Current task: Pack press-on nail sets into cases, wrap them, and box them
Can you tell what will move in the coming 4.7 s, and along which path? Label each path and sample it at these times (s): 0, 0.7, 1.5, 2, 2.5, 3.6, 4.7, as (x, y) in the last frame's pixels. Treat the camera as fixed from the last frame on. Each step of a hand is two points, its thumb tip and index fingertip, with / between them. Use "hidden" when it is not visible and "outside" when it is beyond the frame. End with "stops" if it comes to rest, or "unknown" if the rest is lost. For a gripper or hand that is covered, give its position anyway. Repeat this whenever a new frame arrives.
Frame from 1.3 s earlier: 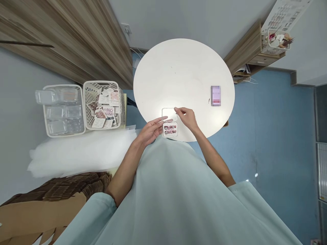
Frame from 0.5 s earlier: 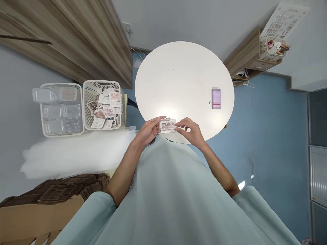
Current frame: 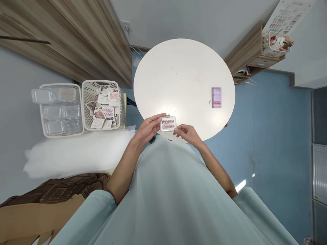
small clear case of press-on nails: (168, 124) (164, 122) (156, 122) stops
white foam wrapping sheet: hidden hidden hidden hidden (73, 155) (65, 161) (151, 110)
left hand: (163, 118)/(167, 115) (160, 126)/(157, 122) (152, 125)/(151, 123) (138, 130)/(138, 127) (105, 152)/(98, 149) (95, 159)/(99, 156) (136, 111)/(120, 97)
right hand: (174, 129)/(175, 132) (168, 127)/(169, 131) (160, 125)/(161, 129) (154, 127)/(157, 131) (117, 143)/(122, 144) (89, 151)/(97, 145) (170, 112)/(173, 113)

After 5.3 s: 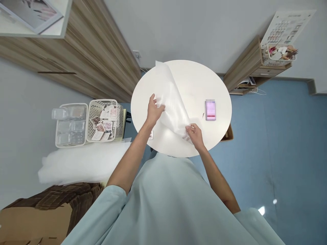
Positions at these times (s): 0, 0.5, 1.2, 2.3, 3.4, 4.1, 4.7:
small clear case of press-on nails: (151, 135) (151, 135) (151, 135) (157, 134) (165, 134) stops
white foam wrapping sheet: (172, 102) (171, 109) (171, 112) (174, 115) (170, 108) stops
left hand: (164, 106)/(154, 93) (160, 125)/(154, 123) (161, 123)/(157, 120) (153, 140)/(156, 129) (163, 137)/(165, 129) (162, 136)/(163, 137) (162, 136)/(163, 132)
right hand: (186, 126)/(188, 128) (180, 112)/(182, 115) (178, 134)/(181, 134) (187, 139)/(187, 140) (166, 141)/(166, 142) (165, 140)/(166, 141) (171, 135)/(172, 137)

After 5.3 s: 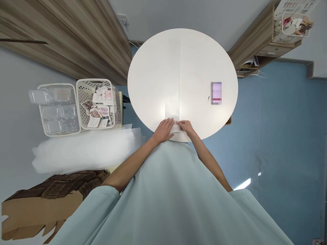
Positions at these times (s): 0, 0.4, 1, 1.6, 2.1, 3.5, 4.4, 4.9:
white foam wrapping sheet: (173, 92) (171, 94) (169, 92) (169, 91) (169, 92) (172, 98) (171, 106) (171, 102)
left hand: (173, 134)/(175, 122) (170, 133)/(175, 125) (170, 126)/(168, 120) (167, 119)/(163, 115) (169, 119)/(173, 114) (169, 118)/(166, 113) (171, 129)/(169, 122) (166, 118)/(165, 120)
right hand: (175, 121)/(178, 125) (183, 128)/(178, 121) (178, 122)/(177, 122) (176, 117)/(177, 117) (173, 119)/(171, 113) (177, 117)/(178, 113) (175, 129)/(174, 122) (177, 116)/(177, 117)

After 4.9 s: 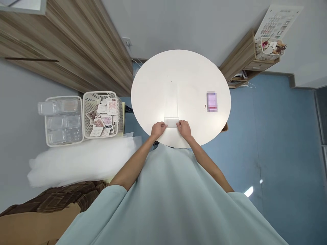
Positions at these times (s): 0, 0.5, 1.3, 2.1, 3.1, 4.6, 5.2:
white foam wrapping sheet: (171, 111) (171, 110) (171, 117) (171, 114) (171, 119) (172, 123) (168, 124)
left hand: (167, 125)/(166, 128) (170, 127)/(172, 118) (169, 128)/(168, 127) (171, 122)/(172, 117) (169, 126)/(166, 127) (170, 124)/(167, 125) (164, 126)/(160, 122)
right hand: (177, 123)/(177, 124) (173, 125)/(172, 119) (174, 128)/(175, 126) (175, 123)/(172, 118) (175, 123)/(176, 126) (176, 120)/(177, 121) (172, 129)/(171, 126)

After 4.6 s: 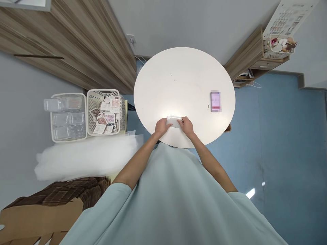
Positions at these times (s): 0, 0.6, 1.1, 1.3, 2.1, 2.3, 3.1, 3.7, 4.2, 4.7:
white foam wrapping sheet: (174, 122) (170, 123) (155, 124) stops
brown cardboard mailer box: hidden hidden hidden hidden (32, 231) (32, 231) outside outside outside (79, 209)
left hand: (172, 123)/(169, 124) (166, 126)/(162, 121) (152, 127)/(150, 124) (150, 130)/(148, 127) (127, 173)/(124, 168) (103, 195)/(102, 189) (70, 226)/(81, 215) (68, 227)/(78, 216) outside (104, 213)/(113, 209)
right hand: (178, 120)/(179, 120) (174, 129)/(173, 125) (161, 130)/(159, 125) (163, 132)/(162, 127) (152, 156)/(150, 153) (140, 170)/(140, 165) (85, 228)/(83, 222) (98, 212)/(96, 204) outside/(21, 243) (142, 183)/(147, 167)

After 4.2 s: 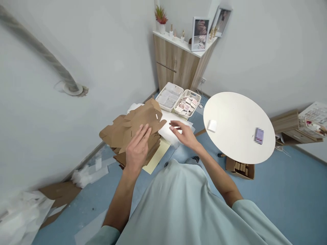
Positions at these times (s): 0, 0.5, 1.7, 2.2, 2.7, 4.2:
brown cardboard mailer box: (142, 124) (224, 114) (238, 132) stops
left hand: (145, 140)/(152, 128) (214, 131)/(228, 128) (222, 143)/(224, 138) (220, 139)/(223, 140) (221, 134)/(224, 129) (223, 134)/(224, 133)
right hand: (170, 128)/(168, 122) (241, 127)/(242, 124) (249, 139)/(250, 137) (236, 136)/(240, 130) (232, 144)/(239, 132) (232, 145)/(237, 132)

